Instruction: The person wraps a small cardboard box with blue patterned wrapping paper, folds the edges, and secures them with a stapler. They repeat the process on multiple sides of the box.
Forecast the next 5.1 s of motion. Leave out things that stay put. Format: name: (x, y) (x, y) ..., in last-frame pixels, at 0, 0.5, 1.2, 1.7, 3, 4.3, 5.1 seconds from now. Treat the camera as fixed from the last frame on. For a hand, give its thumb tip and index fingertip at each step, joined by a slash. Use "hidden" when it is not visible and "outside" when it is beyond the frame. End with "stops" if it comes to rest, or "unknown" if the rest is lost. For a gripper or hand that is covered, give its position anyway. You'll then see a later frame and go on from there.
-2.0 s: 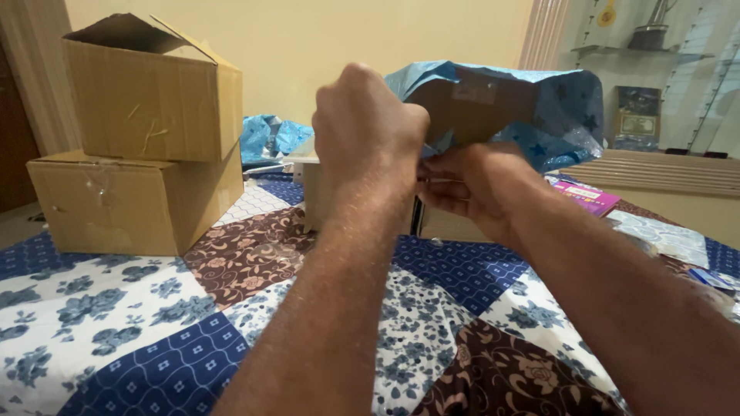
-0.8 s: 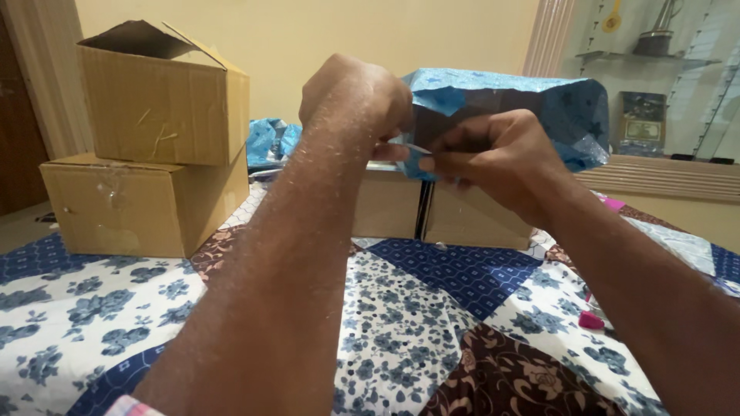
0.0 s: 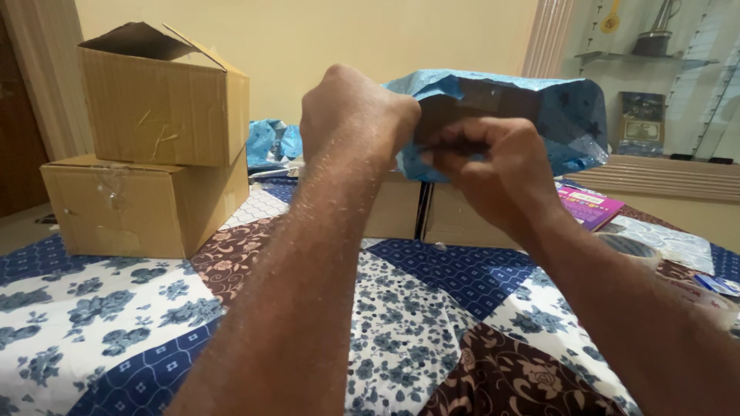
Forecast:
small box in blue patterned wrapping paper: (495, 118) (490, 121) (487, 124) (486, 121) (485, 126) stops
left hand: (396, 122)/(375, 117) (424, 167)/(387, 158) (403, 135)/(396, 142) (401, 155)/(401, 148) (409, 145)/(401, 150) (407, 146)/(400, 148) (400, 151)/(396, 152)
right hand: (429, 158)/(427, 145) (428, 135)/(424, 119) (457, 186)/(453, 175) (431, 165)/(430, 147) (519, 141)/(547, 144) (570, 195)/(559, 129) (579, 177)/(583, 162)

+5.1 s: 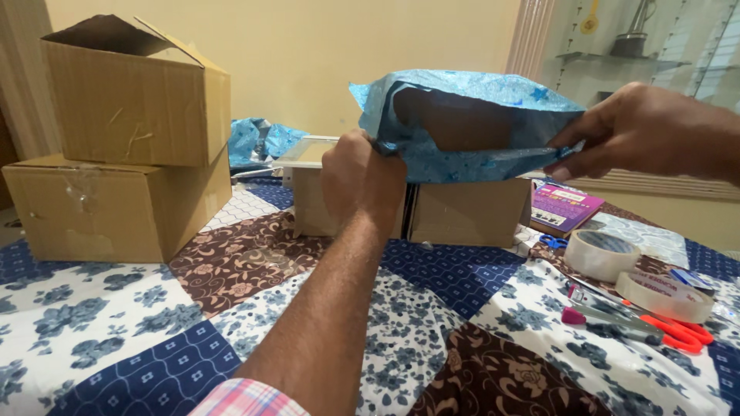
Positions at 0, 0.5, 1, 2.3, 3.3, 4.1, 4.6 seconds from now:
left hand: (387, 150)/(382, 152) (435, 171)/(405, 177) (564, 166)/(533, 168) (542, 137)/(528, 151) (486, 225)/(469, 232) (411, 158)/(425, 149) (424, 159)/(420, 156)
right hand: (562, 175)/(566, 160) (575, 164)/(552, 144) (597, 151)/(591, 150) (597, 153)/(584, 168) (548, 193)/(537, 204) (484, 174)/(481, 161) (482, 160)/(506, 152)

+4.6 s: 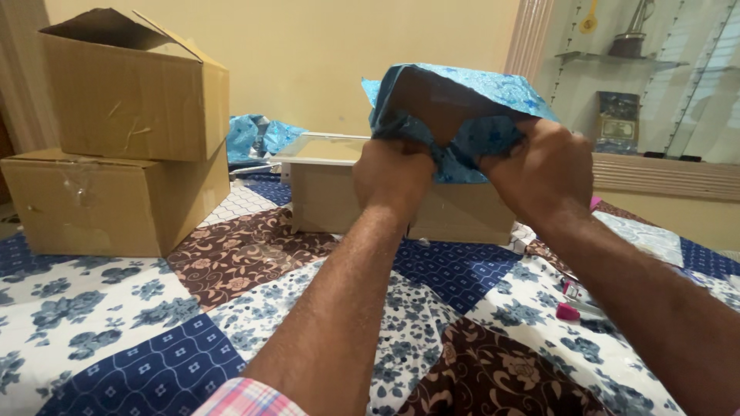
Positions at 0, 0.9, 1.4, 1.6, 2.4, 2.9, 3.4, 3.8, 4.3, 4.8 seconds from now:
small box in blue patterned wrapping paper: (460, 121) (464, 121) (467, 123) (468, 123) (467, 114) (467, 118) (473, 118) (476, 122) (477, 118) (470, 119)
left hand: (424, 155)/(420, 151) (449, 160)/(456, 143) (450, 169)/(455, 146) (450, 169)/(457, 147) (500, 165)/(506, 142) (495, 165)/(502, 144) (499, 163)/(505, 145) (511, 165)/(510, 147) (509, 159)/(510, 144) (511, 156)/(512, 138)
right hand: (483, 156)/(507, 148) (521, 163)/(534, 162) (494, 175)/(499, 177) (504, 170)/(512, 174) (547, 109)/(564, 111) (573, 123)/(584, 116) (585, 123)/(600, 112) (547, 144)/(564, 143) (524, 159)/(516, 156) (522, 161)/(529, 152)

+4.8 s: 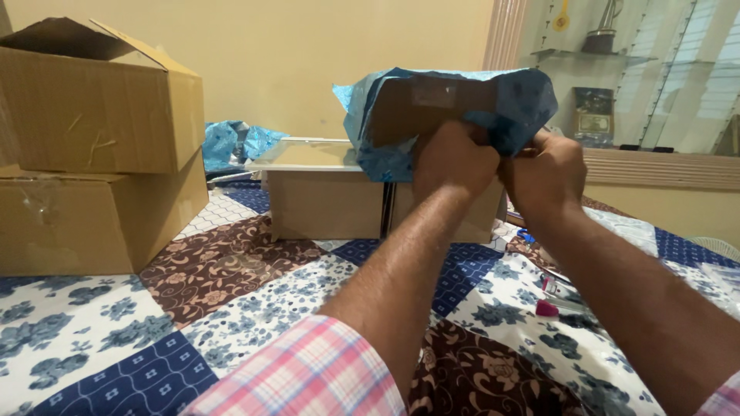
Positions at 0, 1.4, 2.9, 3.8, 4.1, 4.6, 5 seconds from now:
left hand: (487, 155)/(489, 137) (478, 166)/(475, 167) (364, 123)/(348, 144) (455, 169)/(451, 161) (456, 181)/(459, 165) (448, 185)/(456, 162) (443, 179)/(448, 170)
right hand: (499, 160)/(505, 151) (495, 146)/(503, 154) (472, 152)/(491, 163) (539, 132)/(584, 94) (508, 32)/(498, 21) (424, 96)/(422, 109) (427, 111)/(427, 117)

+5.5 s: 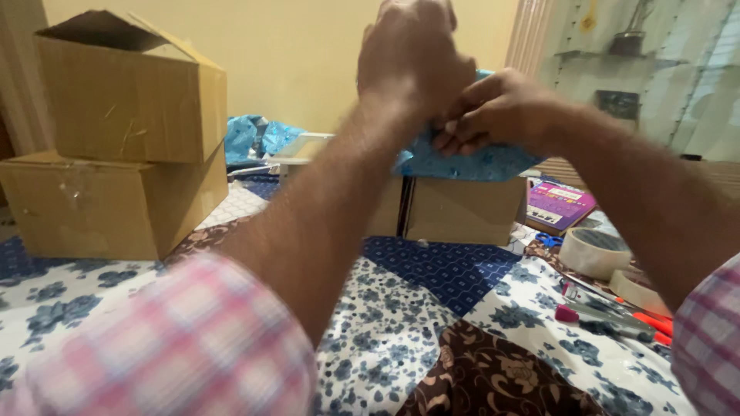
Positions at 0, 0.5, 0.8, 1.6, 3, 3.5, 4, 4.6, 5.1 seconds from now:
left hand: (445, 53)/(444, 33) (433, 115)/(448, 71) (438, 129)/(491, 45) (444, 133)/(472, 15) (467, 134)/(453, 88) (451, 150)/(477, 46) (453, 153)/(528, 63) (446, 152)/(478, 136) (442, 158)/(483, 141)
right hand: (455, 127)/(446, 125) (451, 142)/(440, 154) (451, 162)/(456, 187) (449, 151)/(447, 172) (466, 165)/(455, 167) (458, 151)/(450, 156) (467, 138)/(457, 152) (473, 143)/(462, 167) (548, 253)/(547, 251)

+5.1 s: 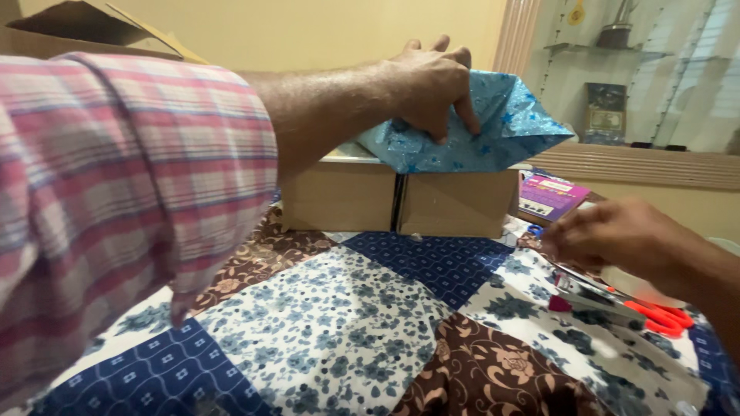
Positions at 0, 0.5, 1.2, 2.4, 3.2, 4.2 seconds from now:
pink and silver stapler: (597, 307) (556, 248) (457, 190) (450, 182) (458, 180) (480, 223)
left hand: (436, 150)/(476, 132) (439, 153)/(473, 131) (436, 149)/(473, 128) (439, 152)/(482, 118) (434, 145)/(483, 106) (439, 131)/(479, 49)
right hand: (542, 243)/(541, 241) (553, 242)/(545, 249) (486, 142)/(468, 165) (470, 153)/(455, 173) (467, 140)/(460, 160) (471, 176)/(464, 190)

